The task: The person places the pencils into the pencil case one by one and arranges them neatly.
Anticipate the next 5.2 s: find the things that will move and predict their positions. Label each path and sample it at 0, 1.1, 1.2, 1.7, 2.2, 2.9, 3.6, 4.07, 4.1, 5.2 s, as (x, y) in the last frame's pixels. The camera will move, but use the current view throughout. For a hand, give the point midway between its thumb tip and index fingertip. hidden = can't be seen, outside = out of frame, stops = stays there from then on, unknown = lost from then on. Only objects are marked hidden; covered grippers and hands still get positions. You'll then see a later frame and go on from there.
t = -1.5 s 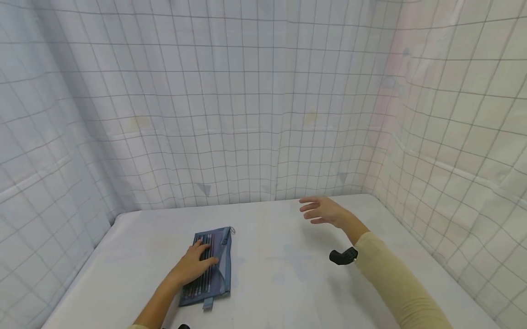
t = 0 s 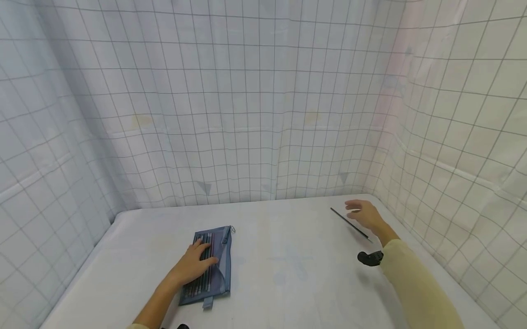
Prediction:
thin black pencil with a silver tip: (351, 225) (346, 220) (347, 221) (346, 220) (349, 217) (334, 218) (317, 218) (304, 222) (303, 223) (273, 239)
right hand: (337, 209) (336, 221) (336, 221) (337, 221) (337, 213) (324, 210) (307, 210) (294, 213) (293, 214) (264, 229)

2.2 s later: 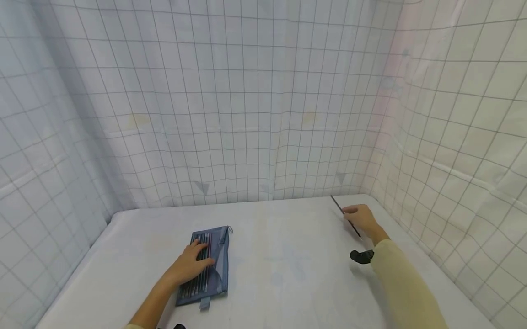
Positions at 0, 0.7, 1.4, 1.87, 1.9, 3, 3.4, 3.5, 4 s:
thin black pencil with a silver tip: (347, 218) (332, 218) (315, 218) (303, 223) (302, 224) (271, 239) (259, 247) (256, 249) (239, 261)
right hand: (334, 213) (322, 211) (305, 210) (292, 213) (291, 214) (262, 230) (249, 238) (246, 240) (227, 250)

